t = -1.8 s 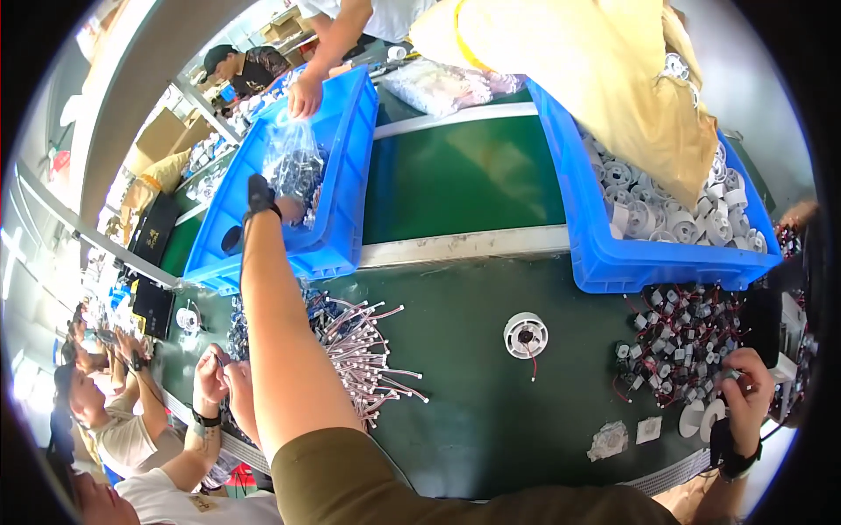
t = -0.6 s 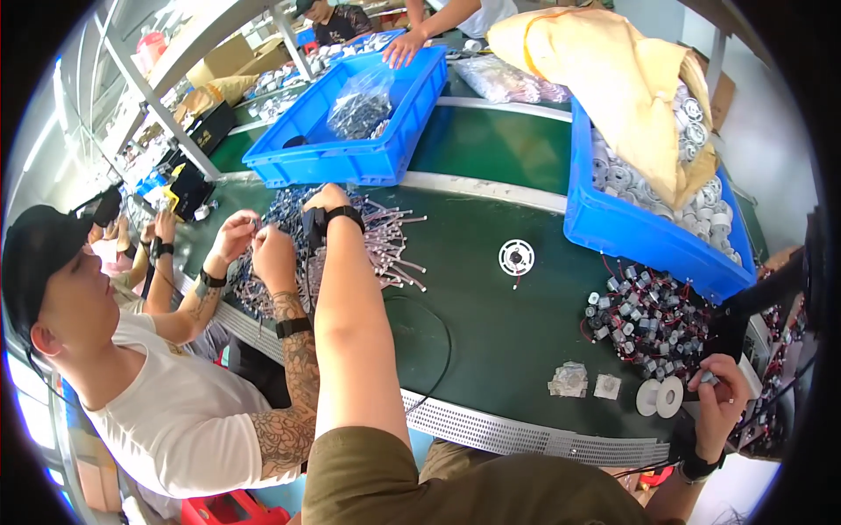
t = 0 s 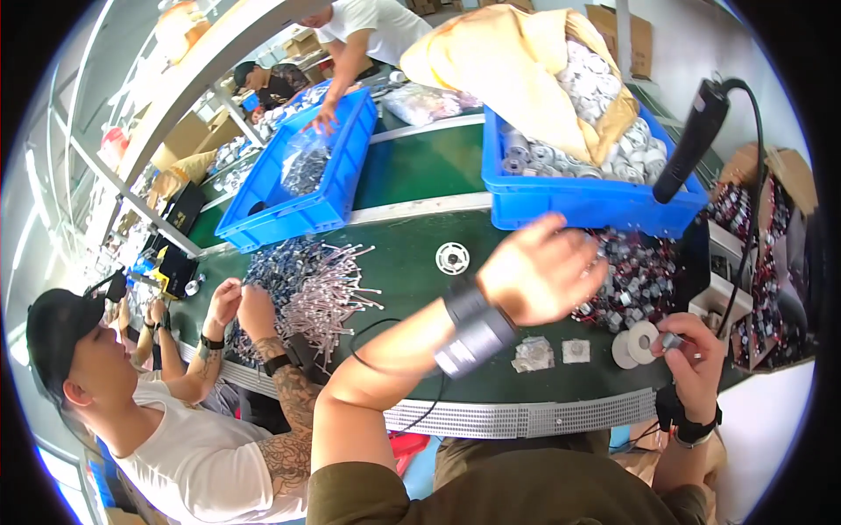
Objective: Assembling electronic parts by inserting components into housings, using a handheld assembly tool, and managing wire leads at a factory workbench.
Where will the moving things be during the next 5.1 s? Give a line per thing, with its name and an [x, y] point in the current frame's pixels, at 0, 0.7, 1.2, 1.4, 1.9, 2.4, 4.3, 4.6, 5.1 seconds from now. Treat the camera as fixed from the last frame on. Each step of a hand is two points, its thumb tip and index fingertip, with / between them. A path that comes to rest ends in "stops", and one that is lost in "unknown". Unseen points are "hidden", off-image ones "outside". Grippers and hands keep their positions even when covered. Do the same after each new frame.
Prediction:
black electric screwdriver: [691, 139] [691, 139] [691, 139] [691, 139] [691, 139] [691, 139] hidden [776, 311] [776, 329]
round white plastic housing: hidden hidden hidden [587, 61] [609, 312] [634, 336] [664, 342] [636, 342] [621, 338]
small motor with red and black leads: [671, 343] [646, 351] [653, 342] [659, 336] [665, 352] [679, 332] hidden [636, 342] [621, 338]
left hand: [565, 264]/[579, 247] [540, 143]/[535, 138] [591, 111]/[585, 102] [597, 96]/[594, 74] [612, 341]/[624, 291] [621, 356]/[636, 314] [654, 369]/[655, 324] [621, 362]/[638, 339] [610, 354]/[628, 338]
right hand: [668, 354]/[667, 328] [639, 368]/[644, 338] [652, 355]/[660, 333] [652, 348]/[659, 324] [656, 365]/[670, 346] [675, 343]/[684, 318] unknown

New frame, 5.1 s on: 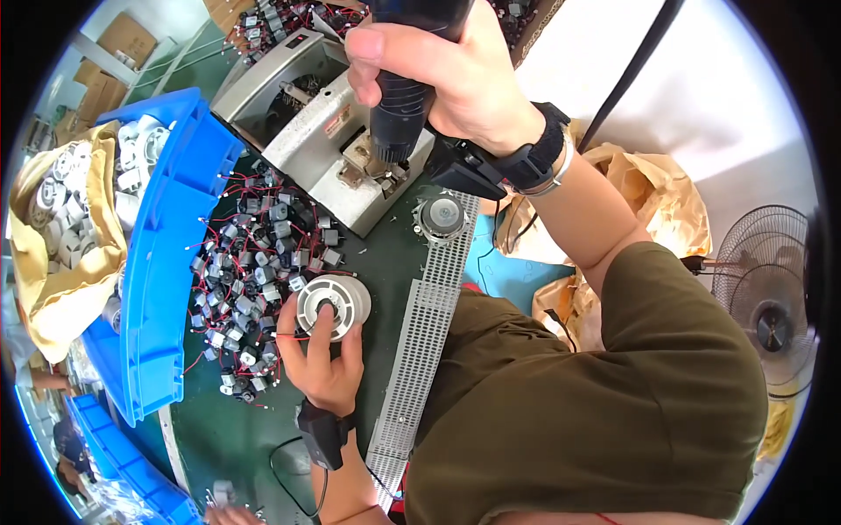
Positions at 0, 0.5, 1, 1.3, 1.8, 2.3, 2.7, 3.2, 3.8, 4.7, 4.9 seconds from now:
black electric screwdriver: [410, 59] [412, 74] [325, 200] [303, 219] [291, 237] [293, 227] [325, 210] [221, 89] [166, 85] [307, 218] [313, 223]
round white plastic housing: [327, 307] [333, 306] [331, 295] [334, 295] [340, 295] [340, 294] [338, 300] [331, 295] [332, 296] [338, 292] [339, 292]
small motor with red and black leads: [327, 307] [332, 307] [331, 295] [334, 295] [338, 295] [339, 293] [339, 298] [329, 295] [331, 296] [338, 292] [338, 291]
left hand: [344, 323]/[327, 304] [352, 322]/[329, 304] [353, 309]/[328, 300] unknown
right hand: [342, 41]/outside [336, 78]/[338, 14] [187, 194]/[163, 144] [173, 291]/[150, 184] [198, 322]/[145, 234] [185, 334]/[142, 215] [205, 291]/[168, 182] [225, 11]/[153, 119] unknown

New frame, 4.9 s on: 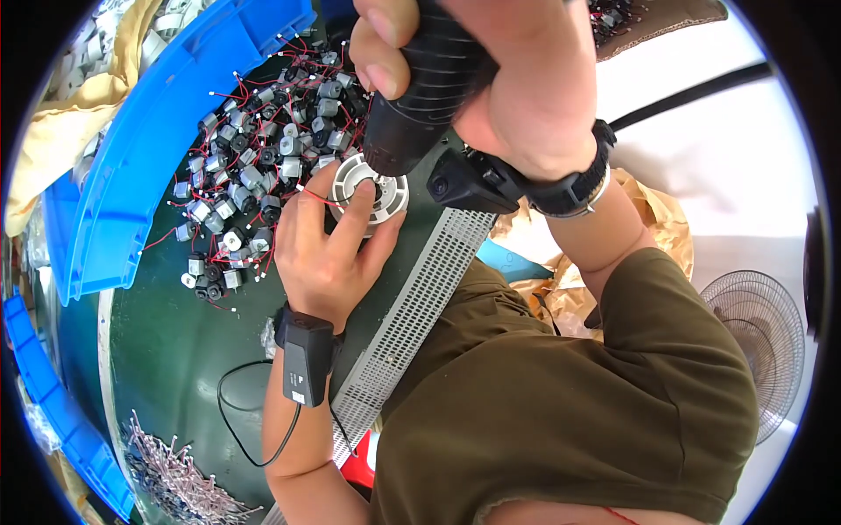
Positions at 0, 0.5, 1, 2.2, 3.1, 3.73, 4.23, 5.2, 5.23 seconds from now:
black electric screwdriver: [434, 72] [430, 77] [453, 23] [532, 17] [500, 38] [537, 19] [520, 24] [436, 57] [437, 57]
left hand: [384, 215]/[365, 187] [384, 216]/[365, 189] [382, 216]/[363, 187] [365, 240]/[349, 197] [374, 221]/[359, 194] [367, 229]/[355, 194] unknown

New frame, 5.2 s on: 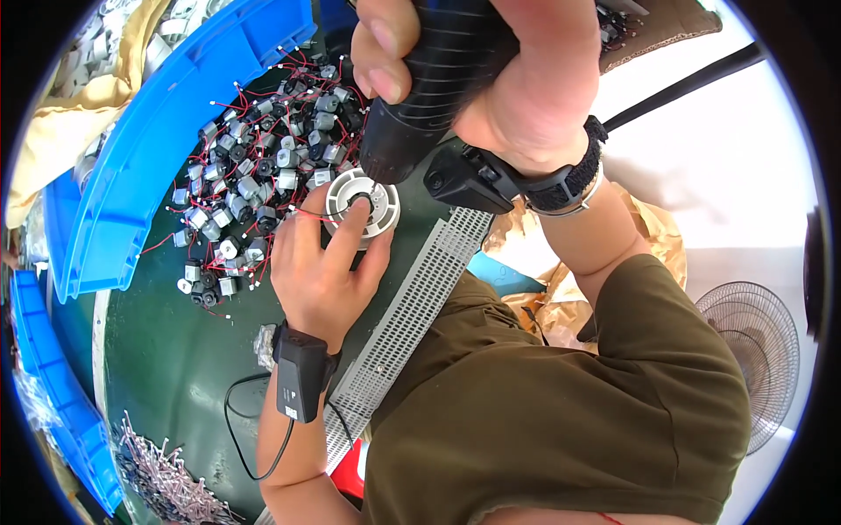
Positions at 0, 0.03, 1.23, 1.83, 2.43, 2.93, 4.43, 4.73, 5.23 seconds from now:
black electric screwdriver: [434, 72] [436, 72] [523, 6] [404, 15] hidden hidden hidden hidden hidden
round white plastic housing: [361, 203] [362, 204] [127, 321] [138, 403] [138, 403] [138, 403] [138, 403] hidden hidden
small motor with red and black leads: [361, 202] [362, 203] [126, 325] [138, 404] [138, 404] [138, 404] [138, 404] hidden hidden
small motor with red and black leads: hidden hidden hidden [183, 238] [280, 189] [326, 196] [370, 198] stops
left hand: [374, 232]/[361, 205] [374, 232]/[361, 205] [138, 326]/[104, 326] [155, 228]/[173, 249] [45, 150]/[91, 125] [180, 5]/outside [376, 237]/[334, 158] [379, 233]/[341, 168] [371, 236]/[369, 207]

